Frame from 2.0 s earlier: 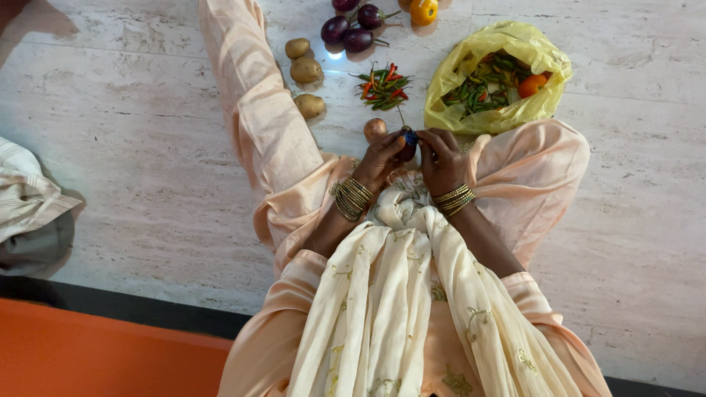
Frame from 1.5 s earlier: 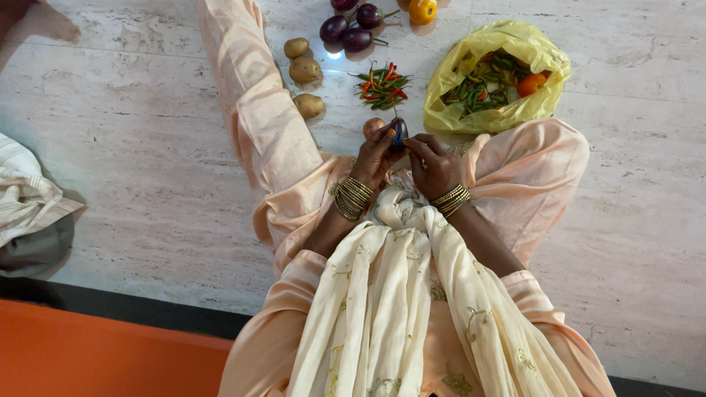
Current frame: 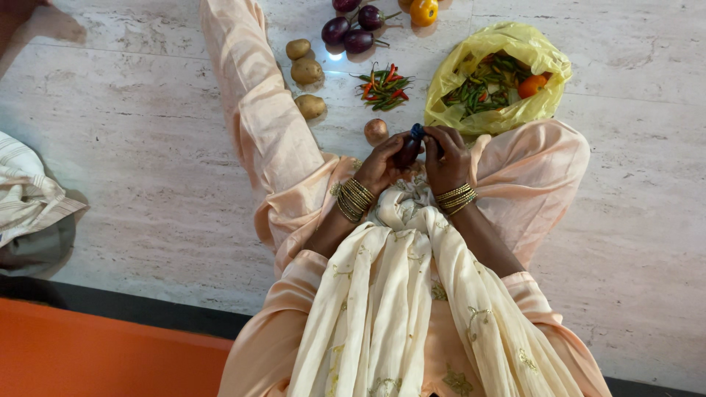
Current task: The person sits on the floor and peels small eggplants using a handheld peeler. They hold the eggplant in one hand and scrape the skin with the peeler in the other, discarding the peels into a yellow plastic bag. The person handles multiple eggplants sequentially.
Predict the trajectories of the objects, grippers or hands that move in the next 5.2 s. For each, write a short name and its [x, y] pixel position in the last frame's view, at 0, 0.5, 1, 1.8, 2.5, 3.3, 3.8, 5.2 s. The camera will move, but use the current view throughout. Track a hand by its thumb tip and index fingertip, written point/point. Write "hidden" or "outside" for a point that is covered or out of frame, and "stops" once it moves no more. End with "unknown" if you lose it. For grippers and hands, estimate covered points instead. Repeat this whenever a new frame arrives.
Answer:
small purple eggplant with long stem: [408, 149] [400, 145] [397, 136] [393, 134] [399, 135] [398, 133] [402, 139] [399, 133]
blue handheld peeler: [424, 136] [409, 144] [404, 144] [401, 146] [407, 142] [400, 145] [410, 136] [406, 143]
left hand: [398, 137]/[416, 133] [389, 133]/[404, 134] [387, 133]/[393, 130] [379, 129]/[390, 128] [392, 133]/[400, 127] [387, 133]/[393, 130] [395, 137]/[403, 130] [383, 130]/[396, 131]
right hand: [428, 137]/[426, 127] [414, 146]/[410, 138] [412, 150]/[406, 141] [409, 151]/[402, 144] [415, 148]/[411, 139] [409, 153]/[403, 145] [417, 142]/[412, 133] [414, 148]/[409, 138]

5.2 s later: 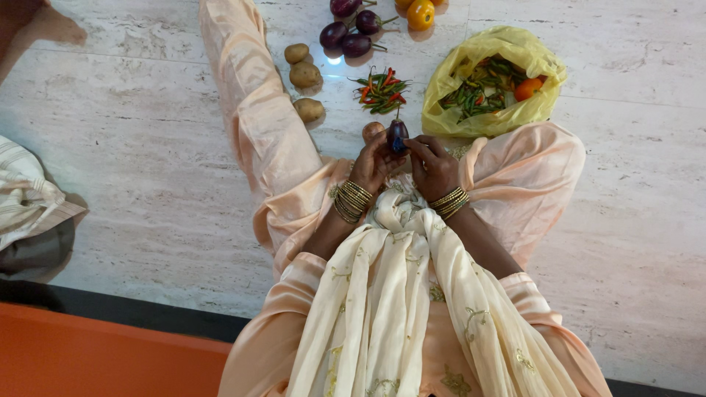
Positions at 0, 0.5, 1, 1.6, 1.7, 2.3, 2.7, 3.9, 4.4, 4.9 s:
small purple eggplant with long stem: [397, 136] [402, 139] [398, 137] [403, 146] [399, 138] [404, 144] [394, 134] [403, 141] [392, 132] [405, 148]
blue handheld peeler: [405, 146] [409, 141] [406, 144] [410, 139] [404, 145] [416, 139] [403, 146] [415, 138] [396, 149] [419, 138]
left hand: [382, 133]/[395, 133] [391, 138]/[399, 129] [391, 139]/[397, 128] [397, 143]/[405, 133] [390, 141]/[397, 130] [391, 137]/[406, 136] [377, 132]/[389, 127] [394, 138]/[405, 132] [384, 135]/[381, 127] [394, 141]/[406, 141]
right hand: [412, 151]/[407, 140] [417, 145]/[414, 135] [415, 150]/[408, 140] [419, 144]/[414, 135] [413, 151]/[406, 142] [424, 143]/[418, 132] [411, 153]/[403, 143] [423, 142]/[418, 131] [406, 156]/[398, 147] [425, 140]/[422, 129]

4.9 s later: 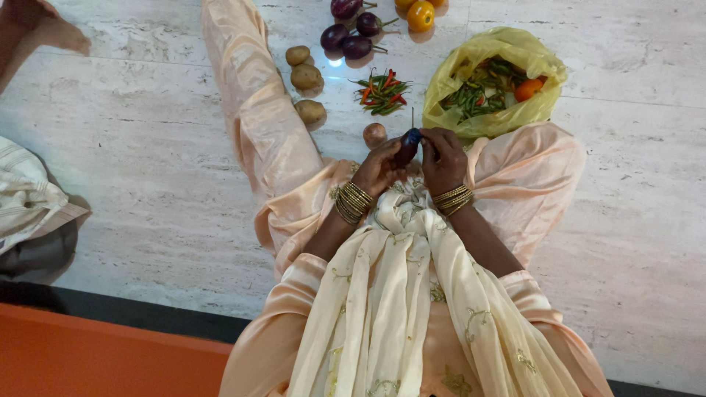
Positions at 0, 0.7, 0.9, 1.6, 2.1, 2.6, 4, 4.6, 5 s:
small purple eggplant with long stem: [406, 149] [398, 145] [403, 150] [401, 146] [389, 135] [404, 149] [401, 149] [389, 137] [392, 141]
blue handheld peeler: [419, 139] [409, 146] [417, 140] [414, 144] [398, 149] [417, 141] [411, 139] [403, 146] [415, 141]
left hand: [395, 142]/[406, 142] [386, 137]/[400, 138] [392, 141]/[404, 145] [396, 140]/[404, 146] [378, 135]/[380, 130] [398, 142]/[405, 144] [399, 145]/[407, 132] [378, 133]/[382, 126] [389, 138]/[389, 131]
right hand: [425, 140]/[422, 130] [415, 147]/[412, 137] [422, 142]/[420, 132] [420, 145]/[416, 134] [407, 155]/[400, 147] [422, 142]/[418, 131] [416, 145]/[413, 135] [410, 153]/[405, 143] [414, 145]/[414, 135]

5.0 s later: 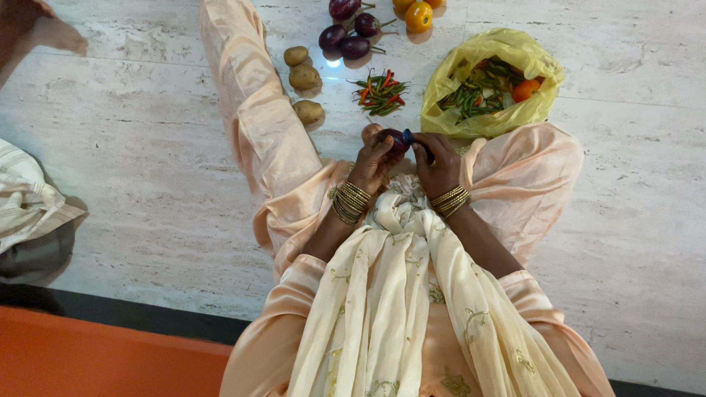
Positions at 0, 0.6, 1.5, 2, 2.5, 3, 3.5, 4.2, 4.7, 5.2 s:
blue handheld peeler: [416, 141] [420, 141] [402, 148] [402, 147] [417, 141] [401, 149] [414, 141] [416, 141] [398, 150] [416, 140]
left hand: [390, 138]/[390, 131] [388, 138]/[385, 130] [389, 138]/[392, 129] [387, 138]/[391, 128] [393, 140]/[405, 136] [388, 136]/[394, 128] [396, 140]/[406, 131] [397, 143]/[406, 138] [382, 136]/[382, 129] [391, 138]/[401, 137]
right hand: [416, 145]/[415, 135] [416, 144]/[418, 134] [409, 152]/[405, 144] [408, 154]/[403, 145] [421, 143]/[418, 133] [409, 153]/[404, 144] [419, 144]/[415, 135] [422, 142]/[419, 132] [407, 155]/[401, 146] [419, 144]/[416, 133]

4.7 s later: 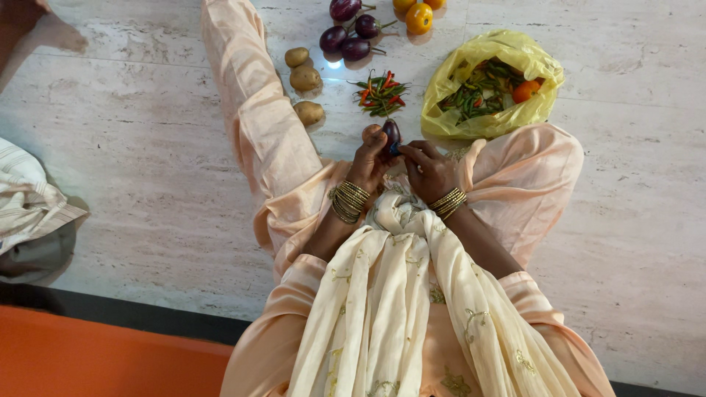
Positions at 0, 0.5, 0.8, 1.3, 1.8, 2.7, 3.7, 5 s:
small purple eggplant with long stem: [390, 136] [402, 145] [393, 137] [402, 146] [400, 139] [402, 149] stops
blue handheld peeler: [399, 151] [417, 141] [402, 150] [422, 145] [412, 150] [418, 144] [417, 142] [412, 146]
left hand: [383, 137]/[383, 130] [392, 140]/[401, 138] [381, 134]/[382, 127] [389, 138]/[401, 138] [392, 140]/[400, 132] [396, 145]/[406, 139] [390, 140]/[403, 134] [394, 141]/[405, 142]
right hand: [408, 156]/[402, 148] [420, 145]/[418, 134] [407, 155]/[403, 147] [423, 144]/[420, 134] [416, 150]/[413, 140] stops

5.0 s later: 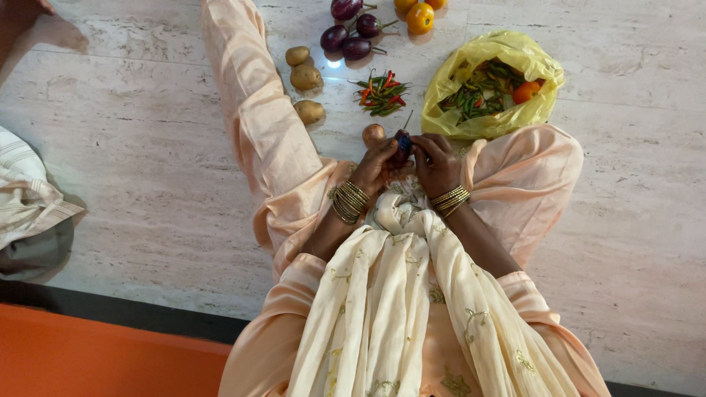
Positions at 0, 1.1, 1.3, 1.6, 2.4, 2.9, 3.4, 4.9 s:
small purple eggplant with long stem: [399, 149] [395, 146] [391, 146] [388, 145] [374, 27] [361, 24] stops
blue handheld peeler: [411, 146] [420, 140] [419, 141] [424, 140] [390, 54] [410, 94] [571, 85] [527, 83]
yellow plastic bag of vegetables: [492, 87] [492, 87] [492, 87] [492, 87] [492, 87] [492, 87] [509, 95] [524, 87]
left hand: [394, 141]/[404, 141] [392, 139]/[401, 140] [392, 140]/[399, 142] [389, 137]/[393, 138] [377, 36]/[368, 9] [390, 57]/[380, 30] [479, 147]/[494, 109] [491, 102]/[492, 97]
right hand: [416, 146]/[414, 136] [419, 143]/[418, 134] [418, 144]/[418, 135] [417, 142]/[418, 133] [388, 56]/[384, 48] [407, 100]/[407, 85] [564, 85]/[580, 73] [520, 83]/[524, 74]

